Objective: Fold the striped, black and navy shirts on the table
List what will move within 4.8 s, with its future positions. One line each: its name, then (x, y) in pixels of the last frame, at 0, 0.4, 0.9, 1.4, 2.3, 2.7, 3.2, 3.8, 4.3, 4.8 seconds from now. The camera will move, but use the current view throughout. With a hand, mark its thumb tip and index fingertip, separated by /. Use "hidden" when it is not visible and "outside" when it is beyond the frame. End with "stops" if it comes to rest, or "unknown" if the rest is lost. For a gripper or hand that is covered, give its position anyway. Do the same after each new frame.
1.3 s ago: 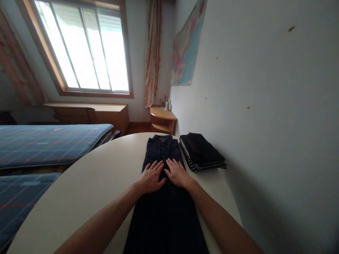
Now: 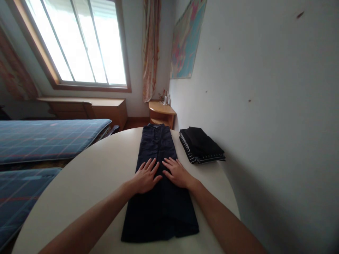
navy polo shirt: (158, 162) (158, 163) (159, 165) (158, 166) (159, 165) (159, 166) (159, 166) (158, 170) stops
left hand: (161, 175)/(160, 163) (158, 195)/(163, 184) (156, 188)/(161, 190) (156, 207)/(164, 200) (156, 222)/(161, 217) (158, 239)/(162, 224) (153, 238)/(160, 219) (124, 217)/(138, 218) (113, 236)/(133, 228) (122, 211)/(133, 212)
right hand: (163, 172)/(161, 162) (164, 179)/(159, 170) (164, 177)/(158, 173) (162, 177)/(155, 168) (160, 178)/(154, 170) (161, 179)/(157, 171) (162, 187)/(161, 176) (170, 251)/(161, 213) (192, 238)/(166, 219) (198, 214)/(183, 211)

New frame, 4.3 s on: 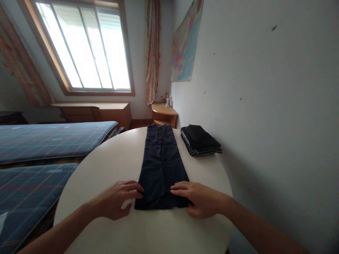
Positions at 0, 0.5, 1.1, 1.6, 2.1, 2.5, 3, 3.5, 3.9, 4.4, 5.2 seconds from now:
navy polo shirt: (162, 159) (162, 159) (162, 160) (162, 160) (162, 152) (161, 153) (162, 156) (163, 167) stops
left hand: (128, 205)/(144, 200) (134, 189)/(143, 191) (133, 196)/(151, 193) (139, 179)/(146, 178) (147, 144)/(147, 148) (150, 153)/(151, 147) (156, 181)/(162, 169) (155, 183)/(159, 171) (156, 178)/(158, 171) (151, 181)/(155, 175) (158, 178)/(163, 178)
right hand: (190, 207)/(169, 194) (196, 192)/(184, 189) (193, 195)/(179, 191) (187, 173)/(184, 174) (176, 142)/(174, 144) (174, 151)/(172, 147) (172, 180)/(170, 176) (173, 181)/(171, 175) (171, 179)/(173, 170) (178, 179)/(175, 182) (171, 172)/(170, 175)

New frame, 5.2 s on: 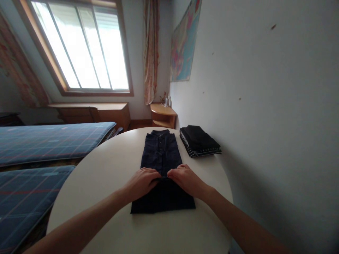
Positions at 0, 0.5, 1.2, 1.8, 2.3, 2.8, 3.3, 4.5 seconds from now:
navy polo shirt: (162, 170) (162, 169) (162, 158) (162, 159) (163, 184) (163, 189) (162, 186) (163, 177)
left hand: (156, 181)/(161, 181) (157, 177)/(159, 173) (150, 143)/(154, 141) (153, 149)/(154, 145) (151, 170)/(155, 166) (147, 176)/(149, 175) (147, 165)/(148, 165) (149, 145)/(149, 140)
right hand: (170, 175)/(169, 178) (169, 178)/(167, 173) (169, 141)/(165, 139) (167, 147)/(164, 144) (171, 167)/(163, 163) (175, 176)/(172, 169) (176, 166)/(175, 165) (171, 143)/(170, 142)

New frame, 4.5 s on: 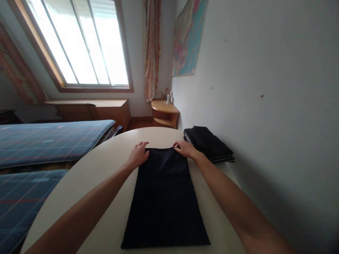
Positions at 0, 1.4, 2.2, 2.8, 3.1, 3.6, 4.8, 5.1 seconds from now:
navy polo shirt: (165, 190) (148, 187) (141, 176) stops
left hand: (149, 151)/(149, 144) (162, 214)/(161, 183) (167, 201)/(173, 185) (168, 198)/(173, 198) (167, 199)/(173, 199) (168, 199)/(172, 198) (167, 194)/(170, 192) (163, 195)/(160, 175)
right hand: (175, 148)/(173, 146) (181, 167)/(183, 169) (180, 176)/(180, 175) (175, 166)/(174, 166) (178, 166)/(175, 162) (178, 168)/(176, 167) (175, 168)/(173, 166) (172, 167)/(171, 162)

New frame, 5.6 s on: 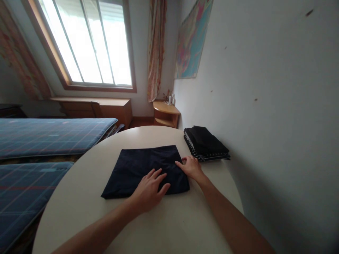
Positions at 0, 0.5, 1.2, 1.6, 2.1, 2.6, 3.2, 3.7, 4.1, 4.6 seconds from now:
navy polo shirt: (148, 169) (148, 170) (157, 171) (163, 171) (163, 171) (164, 172) (166, 169) (153, 175) (154, 173) (154, 173)
left hand: (168, 185)/(166, 173) (164, 185)/(163, 169) (174, 180)/(168, 166) (168, 160)/(163, 152) (174, 196)/(172, 176) (142, 166)/(142, 161) (140, 164)/(141, 161) (134, 162)/(140, 160) (133, 160)/(138, 160) (148, 171)/(148, 160)
right hand: (176, 162)/(182, 161) (178, 163)/(182, 165) (186, 163)/(182, 153) (190, 163)/(184, 154) (191, 162)/(186, 154) (191, 157)/(188, 150) (183, 144)/(177, 138) unknown

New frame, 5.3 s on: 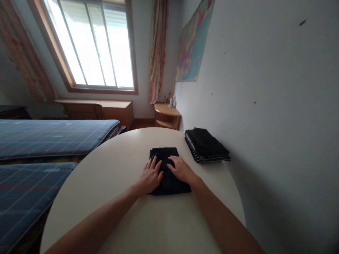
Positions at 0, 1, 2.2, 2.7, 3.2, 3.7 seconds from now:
navy polo shirt: (166, 171) (172, 169) (182, 150) (198, 127) (203, 136) (203, 136)
left hand: (162, 172)/(161, 161) (164, 170)/(164, 160) (157, 166)/(158, 159) stops
right hand: (168, 164)/(168, 158) (180, 159)/(184, 158) (184, 139)/(179, 132) (199, 121)/(196, 115) (208, 134)/(208, 133) (206, 132)/(205, 133)

